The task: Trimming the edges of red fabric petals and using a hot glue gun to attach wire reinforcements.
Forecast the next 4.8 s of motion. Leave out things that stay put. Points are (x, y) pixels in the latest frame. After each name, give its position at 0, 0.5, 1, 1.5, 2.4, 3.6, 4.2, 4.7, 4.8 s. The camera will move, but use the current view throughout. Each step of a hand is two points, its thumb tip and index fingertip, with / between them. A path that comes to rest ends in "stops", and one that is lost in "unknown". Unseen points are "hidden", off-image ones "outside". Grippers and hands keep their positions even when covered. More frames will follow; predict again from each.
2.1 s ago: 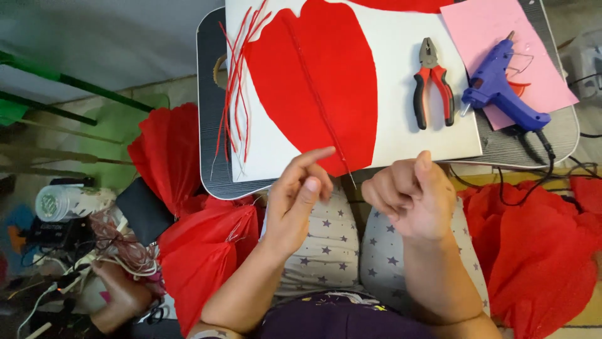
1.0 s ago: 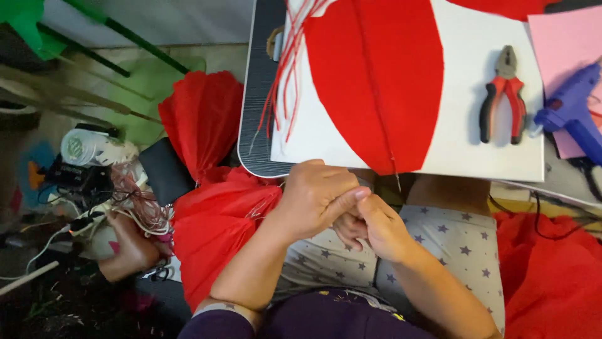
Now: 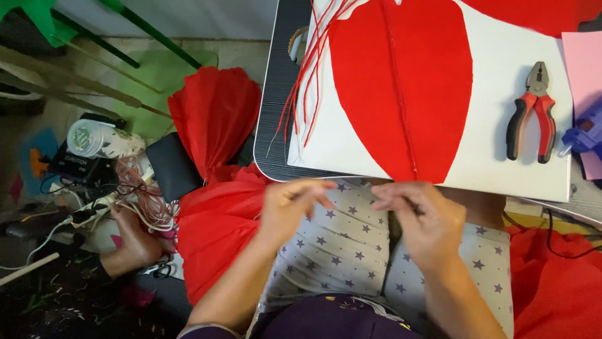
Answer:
left hand: (321, 192)/(327, 185) (295, 181)/(311, 177) (416, 224)/(401, 225) (399, 217)/(405, 195) (395, 212)/(396, 214) (425, 240)/(437, 235) (323, 196)/(358, 203) (298, 211)/(347, 218) (277, 225)/(317, 238)
right hand: (383, 189)/(383, 194) (573, 230)/(521, 243) (458, 222)/(409, 224) (534, 201)/(475, 167) (534, 238)/(446, 174) outside/(532, 199) (587, 199)/(558, 202) (282, 297)/(279, 238) (281, 282)/(272, 237)

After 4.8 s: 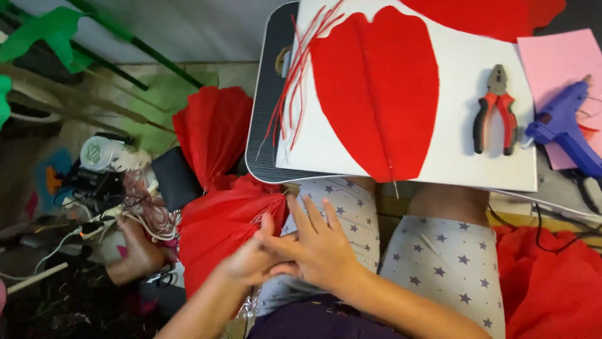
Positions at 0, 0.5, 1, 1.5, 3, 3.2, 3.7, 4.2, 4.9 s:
long red-wrapped wire: hidden hidden hidden (278, 73) (111, 60) (175, 59) (284, 13) (256, 33) (382, 105)
bunch of red-wrapped wires: (296, 80) (296, 80) (296, 80) (284, 81) (285, 62) (286, 84) stops
left hand: (267, 224)/(305, 235) (231, 157)/(231, 145) (272, 106)/(267, 95) (259, 125)/(263, 115) (147, 126)/(144, 113) (227, 108)/(228, 101) (289, 70)/(293, 80) (281, 111)/(299, 124) (399, 188)/(397, 167)
right hand: (269, 274)/(259, 232) (317, 261)/(307, 247) (326, 244)/(317, 245) (326, 240)/(318, 242) (256, 144)/(262, 112) (292, 112)/(286, 85) (368, 104)/(378, 74) (372, 130)/(364, 118) (387, 215)/(371, 222)

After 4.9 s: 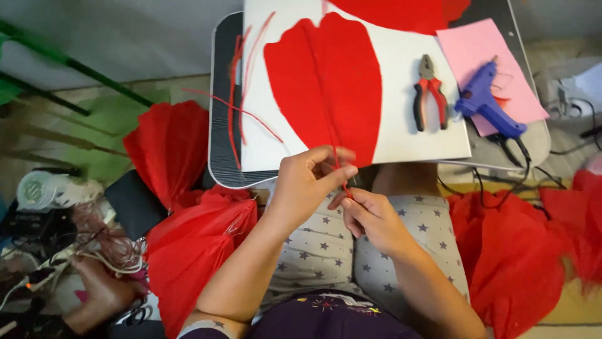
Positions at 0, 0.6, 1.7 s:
long red-wrapped wire: (327, 99) (285, 73) (308, 67)
left hand: (352, 170)/(347, 152) (346, 130)/(347, 121) (324, 110)/(322, 78)
right hand: (347, 199)/(334, 208) (376, 195)/(367, 191) (363, 162)/(344, 171)

